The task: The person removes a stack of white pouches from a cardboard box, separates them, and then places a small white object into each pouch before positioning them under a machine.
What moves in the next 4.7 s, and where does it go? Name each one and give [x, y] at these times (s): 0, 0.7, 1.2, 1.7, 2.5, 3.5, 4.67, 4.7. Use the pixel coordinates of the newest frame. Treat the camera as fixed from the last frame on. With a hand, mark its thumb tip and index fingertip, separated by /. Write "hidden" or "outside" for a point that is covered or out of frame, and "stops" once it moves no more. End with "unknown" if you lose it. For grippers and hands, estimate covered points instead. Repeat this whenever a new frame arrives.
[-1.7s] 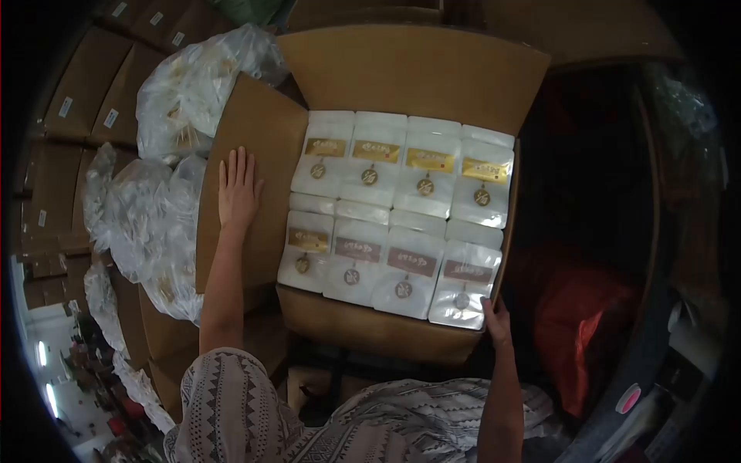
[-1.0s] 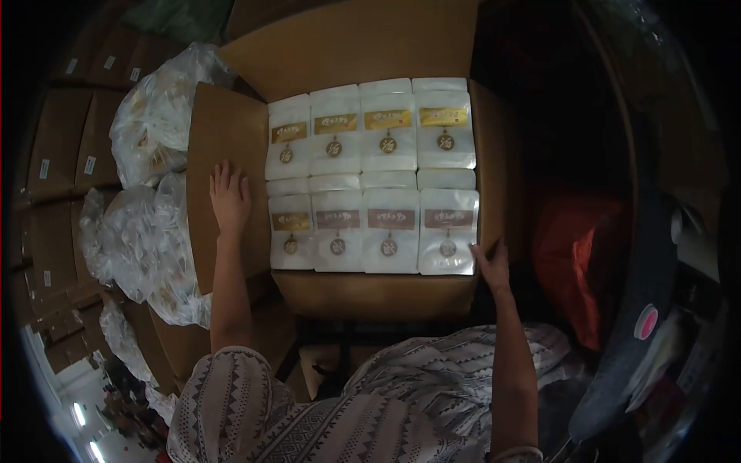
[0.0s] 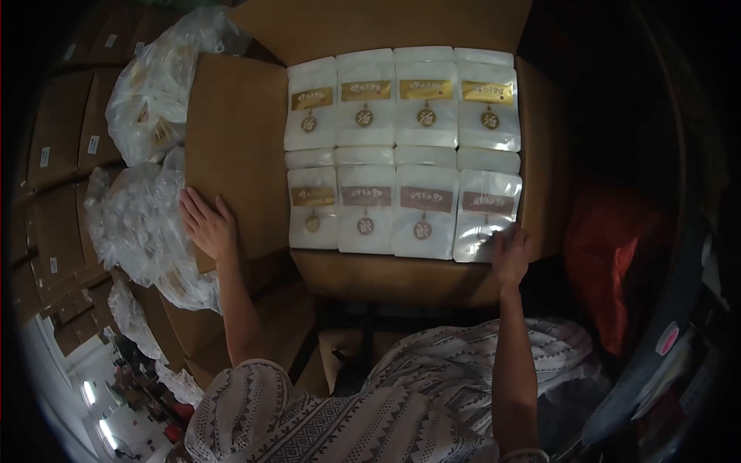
large open cardboard box: [394, 160] [391, 159] [393, 155] [400, 151] [407, 152] [408, 158] [379, 163] [379, 163]
left hand: [216, 195]/[187, 187] [227, 205]/[209, 206] [212, 197]/[207, 205] [264, 224]/[284, 221] [250, 212]/[257, 232] [254, 109]/[244, 123] [222, 162]/[201, 146] [223, 161]/[202, 146]
right hand: [498, 236]/[516, 224] [493, 242]/[515, 223] [493, 244]/[513, 225] [327, 229]/[343, 206] [310, 218]/[310, 208] [326, 228]/[333, 225] [366, 251]/[368, 243] [374, 249]/[375, 242]

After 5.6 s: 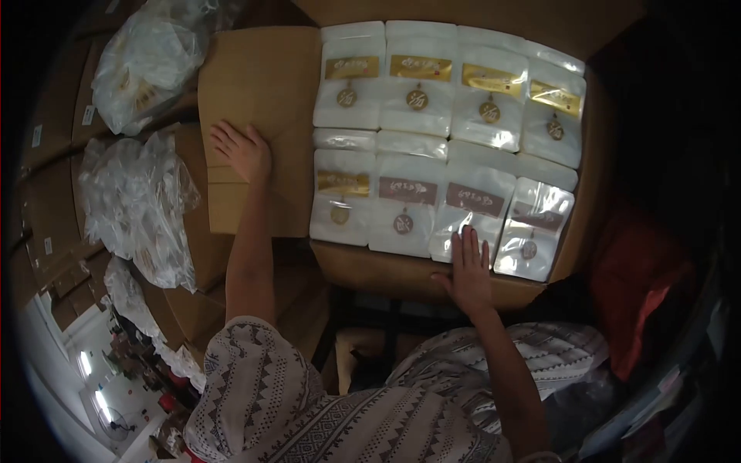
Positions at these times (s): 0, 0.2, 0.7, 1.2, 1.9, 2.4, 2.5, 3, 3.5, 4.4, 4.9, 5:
large open cardboard box: [428, 148] [436, 151] [475, 156] stops
stack of white pouches with brown labels: [534, 230] [534, 230] [534, 230] [529, 231] [545, 281] [460, 217] [459, 216] [458, 215] [550, 345] outside outside outside
left hand: [249, 125]/[219, 121] [264, 127]/[233, 120] [368, 151]/[356, 130] [534, 222]/[530, 180] [537, 281]/[556, 231] [450, 221]/[439, 183] [439, 213]/[423, 179] [431, 218]/[426, 189] [526, 347]/[527, 321] outside outside/[559, 462] outside
right hand: [434, 276]/[459, 234] [433, 276]/[459, 234] [517, 266]/[537, 254] [530, 272]/[547, 260] [558, 310]/[556, 298] [497, 236]/[502, 230] [484, 229]/[497, 225] [471, 251]/[500, 239] [546, 387]/[553, 368] outside outside outside

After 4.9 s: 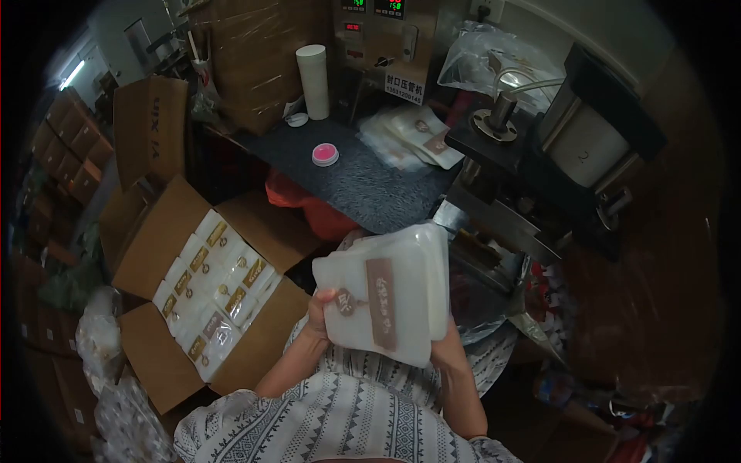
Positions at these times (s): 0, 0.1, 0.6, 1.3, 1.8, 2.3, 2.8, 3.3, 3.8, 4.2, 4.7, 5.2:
stack of white pouches with brown labels: [384, 297] [387, 304] [360, 279] [394, 317] [356, 287] [357, 188] [402, 137] [392, 140] [392, 149] stops
clear plastic bin liner: [475, 307] [475, 307] [475, 307] [475, 307] [475, 307] [475, 307] [475, 307] [475, 307] [475, 307] [475, 307] [475, 307] [438, 301]
left hand: [329, 288]/[360, 263] [333, 291]/[363, 265] [328, 302]/[336, 263] [351, 345]/[340, 288] [316, 311]/[309, 268] [319, 198]/[318, 161] [380, 133]/[363, 107] [370, 140]/[367, 110] [323, 169]/[309, 137] [326, 163]/[308, 138] [322, 163]/[319, 145] [320, 160]/[321, 156]
right hand: [404, 325]/[400, 303] [405, 322]/[405, 300] [450, 329]/[446, 327] [516, 359]/[519, 360] [569, 385]/[572, 388] [570, 383]/[571, 390] [576, 392]/[581, 391] [536, 412]/[543, 407] [473, 393]/[477, 386] [473, 385]/[475, 377] [474, 377]/[474, 370] [412, 325]/[416, 310]

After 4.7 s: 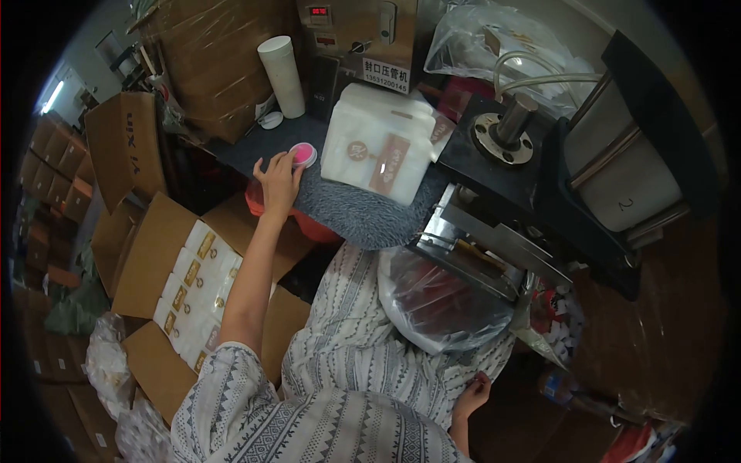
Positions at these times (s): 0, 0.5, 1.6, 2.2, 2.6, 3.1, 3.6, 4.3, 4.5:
clear plastic bin liner: [445, 301] [441, 302] [434, 314] [437, 310] [438, 313] [462, 332] stops
translucent pouch with gold label: hidden hidden hidden hidden hidden [368, 170] [371, 193] [410, 286] [425, 297]
left hand: [301, 169]/[294, 150] [295, 169]/[296, 165] [412, 294]/[409, 294] [405, 313]/[407, 310] [375, 133]/[378, 123] [374, 163]/[375, 142] [387, 243]/[381, 204] [395, 299]/[404, 293] [413, 314]/[419, 308]
right hand: [478, 380]/[478, 373] [412, 332]/[416, 317] [430, 305]/[440, 290] [427, 320]/[431, 311] [436, 343]/[439, 334] [553, 320]/[564, 309] [546, 328]/[552, 325] [479, 315]/[486, 298] [470, 323]/[474, 305]

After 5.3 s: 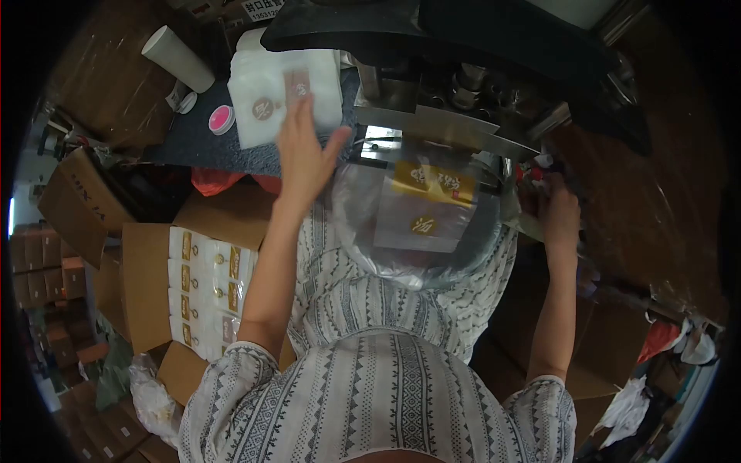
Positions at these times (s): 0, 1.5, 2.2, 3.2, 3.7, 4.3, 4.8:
translucent pouch with gold label: hidden [285, 101] [368, 201] [426, 206] hidden hidden hidden
translucent pouch with gold label: hidden hidden [286, 102] [302, 141] [361, 191] [428, 212] [424, 203]
translucent pouch with gold label: hidden hidden hidden hidden [284, 100] [284, 100] [311, 161]
left hand: [344, 127]/[311, 100] [360, 130]/[327, 103] [348, 214]/[349, 201] [326, 175]/[316, 144] [343, 205]/[347, 196] [421, 176]/[422, 181] [310, 191]/[311, 174]
right hand: [543, 197]/[547, 183] [535, 178]/[538, 161] [448, 209]/[452, 182] [542, 201]/[547, 193] [457, 206]/[449, 185] [523, 173]/[532, 157] [509, 202]/[512, 185]

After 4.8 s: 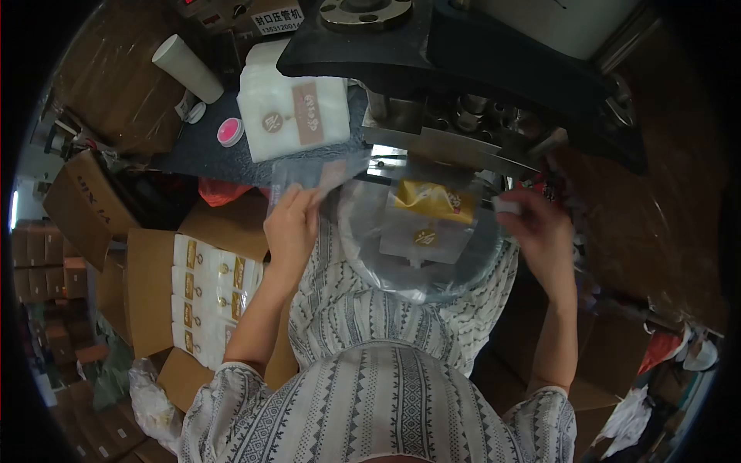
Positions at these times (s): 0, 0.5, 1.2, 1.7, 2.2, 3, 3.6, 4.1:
translucent pouch with gold label: [318, 177] [415, 239] [429, 227] hidden hidden hidden hidden hidden
translucent pouch with gold label: hidden [294, 118] [300, 123] [303, 173] [402, 239] [430, 225] hidden hidden
translucent pouch with gold label: hidden hidden hidden hidden [300, 137] [311, 182] [429, 237] [434, 218]
translucent pouch with gold label: hidden hidden hidden hidden hidden hidden [302, 137] [311, 164]
small white plastic spout: [506, 206] [446, 191] hidden hidden hidden hidden hidden hidden
small white plastic spout: hidden hidden hidden [538, 195] [446, 219] hidden hidden hidden
left hand: [317, 206]/[318, 189] [410, 232]/[410, 228] [328, 121]/[309, 95] [305, 202]/[303, 180] [390, 247]/[395, 241] [313, 209]/[314, 193] [429, 207]/[429, 212] [329, 187]/[321, 166]
right hand: [511, 219]/[514, 202] [454, 219]/[452, 191] [538, 197]/[537, 178] [538, 207]/[544, 191] [439, 242]/[439, 209] [509, 217]/[512, 197] [490, 209]/[495, 182] [542, 209]/[542, 194]

